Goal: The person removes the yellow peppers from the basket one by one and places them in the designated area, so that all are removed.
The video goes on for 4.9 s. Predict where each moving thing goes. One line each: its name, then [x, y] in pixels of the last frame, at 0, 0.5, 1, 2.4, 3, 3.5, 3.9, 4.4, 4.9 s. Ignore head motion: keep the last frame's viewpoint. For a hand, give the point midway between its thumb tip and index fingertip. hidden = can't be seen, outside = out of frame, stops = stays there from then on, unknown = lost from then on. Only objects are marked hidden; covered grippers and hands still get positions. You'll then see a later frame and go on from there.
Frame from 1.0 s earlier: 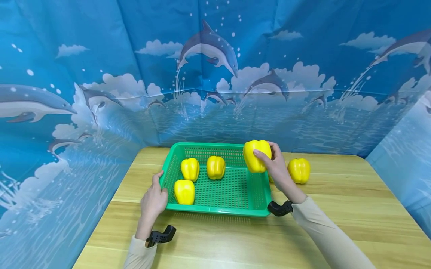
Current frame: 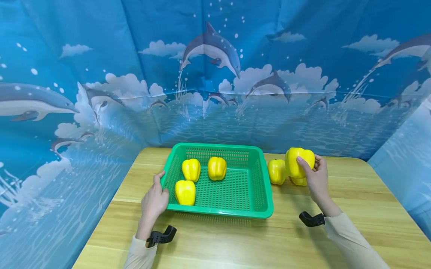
yellow bell pepper: [300, 162] [319, 165] [329, 167] [325, 174] stops
right hand: [311, 156] [329, 159] [339, 163] [338, 171] [342, 172] [347, 169] [331, 161] [305, 155] [280, 152]

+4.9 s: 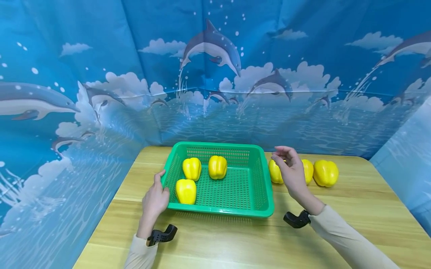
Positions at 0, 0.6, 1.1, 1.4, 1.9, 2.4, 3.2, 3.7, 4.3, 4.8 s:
right hand: [281, 151] [250, 149] [234, 152] [229, 153] [227, 157] [225, 157] [224, 160] [225, 162] stops

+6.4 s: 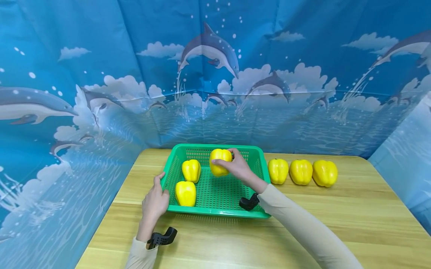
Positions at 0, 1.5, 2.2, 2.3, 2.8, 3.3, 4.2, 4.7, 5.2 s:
yellow bell pepper: [221, 162] [276, 162] [288, 186] [287, 188] [285, 193] stops
right hand: [226, 157] [282, 155] [296, 180] [296, 181] [293, 187] [292, 189] [294, 188] [295, 189] [300, 187]

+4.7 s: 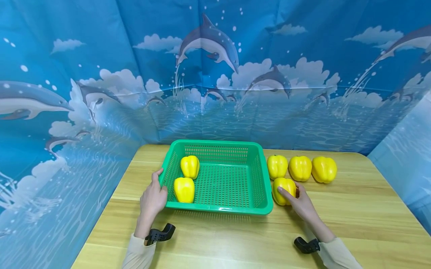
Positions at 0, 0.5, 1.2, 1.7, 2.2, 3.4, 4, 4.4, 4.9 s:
right hand: [294, 186] [299, 184] [310, 177] [303, 168] [281, 162] [222, 158] [204, 165] [196, 172] [194, 182]

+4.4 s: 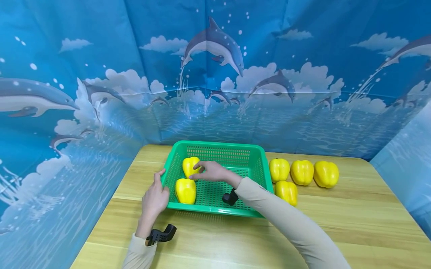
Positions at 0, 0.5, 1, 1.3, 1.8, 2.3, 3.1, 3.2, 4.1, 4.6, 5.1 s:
yellow bell pepper: [186, 191] [186, 191] [186, 191] [186, 191] [186, 191] [186, 192] [188, 193] [188, 192] [192, 184] [196, 176] [199, 169]
right hand: [198, 173] [196, 184] [196, 188] [195, 187] [195, 188] [195, 190] [197, 190] [199, 191] [202, 180] [206, 172] [207, 164]

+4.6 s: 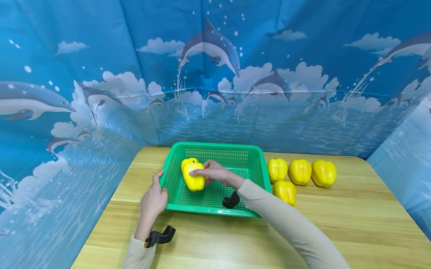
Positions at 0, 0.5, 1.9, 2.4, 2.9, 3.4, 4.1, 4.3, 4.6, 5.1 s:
yellow bell pepper: [194, 176] [197, 170] [231, 159] [251, 162] [273, 167] [291, 171] [309, 179] [312, 181] [309, 187] [308, 193]
right hand: [204, 172] [206, 164] [239, 153] [262, 154] [284, 159] [303, 166] [324, 173] [326, 176] [325, 182] [323, 188]

